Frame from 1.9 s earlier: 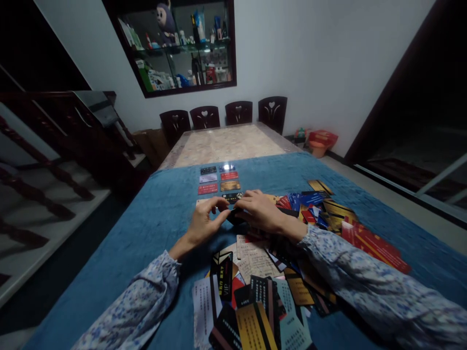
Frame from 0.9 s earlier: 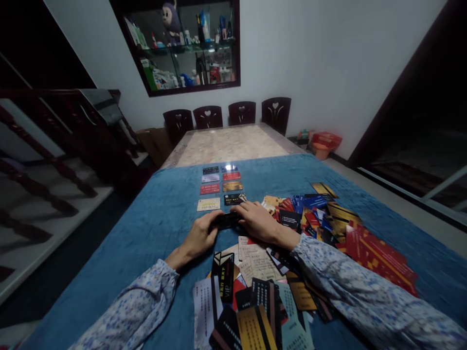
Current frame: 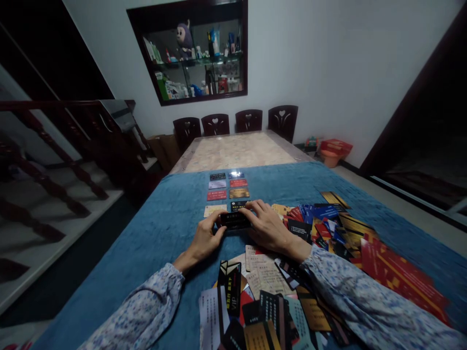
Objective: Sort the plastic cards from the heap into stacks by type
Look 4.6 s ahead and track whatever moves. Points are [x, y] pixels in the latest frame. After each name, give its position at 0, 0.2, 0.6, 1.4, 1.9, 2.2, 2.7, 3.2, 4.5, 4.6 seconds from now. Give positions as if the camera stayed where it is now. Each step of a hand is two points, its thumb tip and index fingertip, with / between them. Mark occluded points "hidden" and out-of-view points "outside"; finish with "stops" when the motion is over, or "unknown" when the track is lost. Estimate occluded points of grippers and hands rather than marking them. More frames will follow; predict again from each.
black plastic card: [235, 221] [236, 217] [231, 202] [217, 175] [218, 174] [218, 175] [217, 175] [217, 174] [221, 172] [221, 172]
left hand: [223, 227]/[227, 214] [224, 227]/[229, 209] [221, 212]/[228, 195] [210, 182]/[214, 174] [212, 180]/[215, 176] [211, 181]/[214, 178] [212, 181]/[215, 178] [211, 179]/[215, 178] [310, 197]/[319, 196] [316, 200]/[324, 198]
right hand: [249, 224]/[239, 212] [248, 223]/[239, 209] [243, 209]/[234, 194] [226, 179]/[223, 173] [225, 178]/[222, 174] [225, 179]/[221, 175] [225, 179]/[222, 176] [225, 178]/[223, 175] [331, 194]/[327, 195] [339, 197]/[335, 198]

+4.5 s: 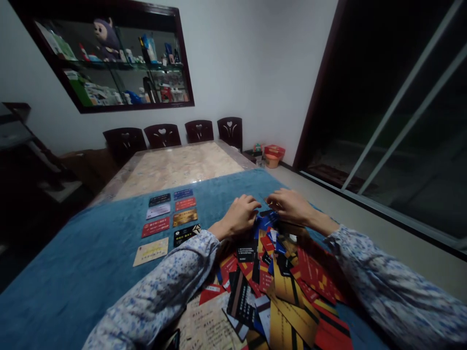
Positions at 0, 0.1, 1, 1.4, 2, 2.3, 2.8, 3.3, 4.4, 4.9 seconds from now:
gold plastic card: [271, 203] [271, 203] [259, 205] [253, 209] [244, 208] [239, 207] [237, 207] [239, 209] [230, 222] [223, 215]
left hand: [254, 213]/[262, 210] [260, 214]/[266, 210] [254, 209]/[260, 202] [248, 213]/[256, 205] [236, 211]/[237, 214] [226, 209]/[231, 213] [235, 209]/[237, 212] [232, 218]/[239, 214] [221, 224]/[226, 221] [212, 217]/[217, 213]
right hand: [271, 205]/[268, 207] [277, 206]/[276, 207] [262, 208]/[258, 205] [259, 205]/[252, 199] [251, 212]/[249, 208] [250, 212]/[245, 208] [245, 209]/[241, 206] [245, 211]/[241, 210] [232, 216]/[227, 218] [234, 220]/[225, 208]

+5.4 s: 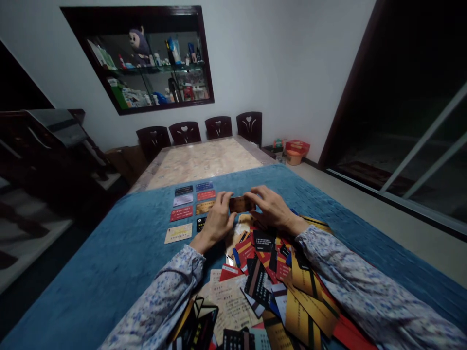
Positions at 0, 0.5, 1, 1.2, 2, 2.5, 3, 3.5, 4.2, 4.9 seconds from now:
gold plastic card: [242, 204] [233, 203] [208, 202] [205, 204] [205, 207] [207, 205] stops
left hand: [232, 212]/[235, 195] [224, 213]/[230, 200] [200, 210]/[205, 204] [199, 212]/[202, 207] [198, 214]/[200, 214] [200, 212]/[201, 210] [210, 204]/[212, 202] [250, 210]/[255, 205] [265, 221]/[283, 217] [264, 222]/[286, 217]
right hand: [251, 208]/[244, 196] [242, 210]/[236, 196] [220, 207]/[215, 199] [217, 209]/[215, 203] [216, 211]/[215, 207] [216, 210]/[215, 207] [235, 202]/[229, 197] [283, 204]/[278, 201] [282, 213]/[274, 208] [289, 211]/[283, 205]

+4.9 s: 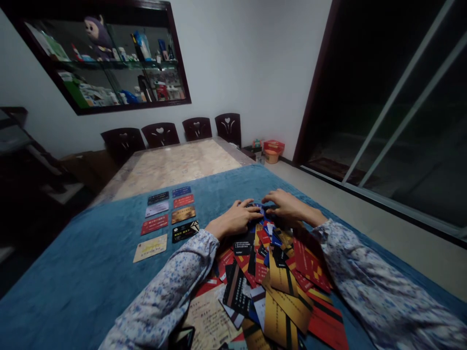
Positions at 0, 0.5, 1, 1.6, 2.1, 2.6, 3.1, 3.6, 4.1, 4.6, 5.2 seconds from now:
blue plastic card: [261, 212] [247, 219] [244, 218] [239, 211] [240, 209] [236, 210] [237, 208] [236, 207] [238, 208] [233, 205] [195, 187]
left hand: [243, 225]/[264, 217] [236, 226]/[245, 218] [233, 221]/[243, 219] [227, 215]/[236, 217] [237, 209]/[241, 208] [229, 206]/[231, 207] [229, 208]/[229, 208] [224, 210]/[229, 199] [228, 216]/[236, 199] [226, 211]/[234, 196] [194, 198]/[199, 183]
right hand: [266, 211]/[261, 205] [253, 221]/[249, 215] [251, 220]/[243, 217] [248, 209]/[245, 209] [244, 208]/[242, 208] [248, 208]/[245, 209] [246, 212]/[244, 213] [248, 208]/[243, 206] [250, 204]/[244, 200] [250, 207]/[243, 194] [214, 194]/[206, 182]

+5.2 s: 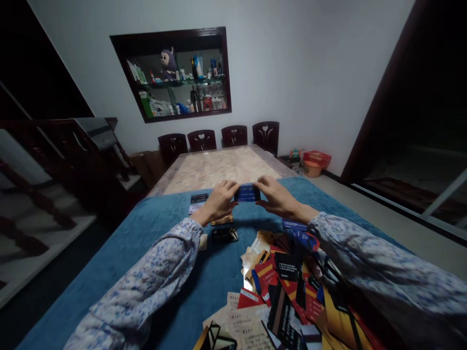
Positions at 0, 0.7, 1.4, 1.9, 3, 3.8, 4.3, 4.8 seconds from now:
blue plastic card: [247, 193] [221, 189] [219, 193] [220, 193] [225, 194] stops
left hand: [236, 202]/[243, 188] [216, 197]/[218, 191] [214, 200]/[215, 199] [213, 200]/[217, 197] [221, 201]/[226, 192] [273, 240]/[281, 232] [280, 242]/[286, 242] [274, 240]/[271, 239]
right hand: [256, 201]/[250, 188] [231, 195]/[227, 190] [228, 199]/[225, 194] [229, 198]/[225, 194] [261, 193]/[254, 193] [286, 227]/[279, 226] [294, 231]/[282, 229] [286, 235]/[275, 231]

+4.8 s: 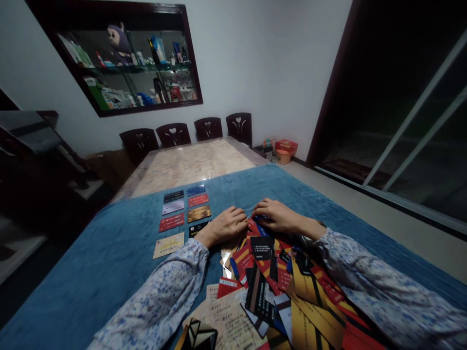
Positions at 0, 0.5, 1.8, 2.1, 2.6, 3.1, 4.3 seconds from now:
red plastic card: [252, 226] [246, 224] [240, 215] [243, 212] [245, 211] [243, 213] [240, 209]
left hand: [249, 227]/[247, 227] [232, 221]/[232, 224] [227, 212]/[229, 215] [227, 216]/[233, 215] [236, 217]/[238, 213] [233, 216]/[233, 219] [228, 218]/[232, 200]
right hand: [260, 221]/[251, 219] [264, 219]/[255, 217] [256, 214]/[247, 213] [258, 213]/[247, 210] [247, 207]/[243, 210] [247, 216]/[240, 213] [251, 209]/[242, 204]

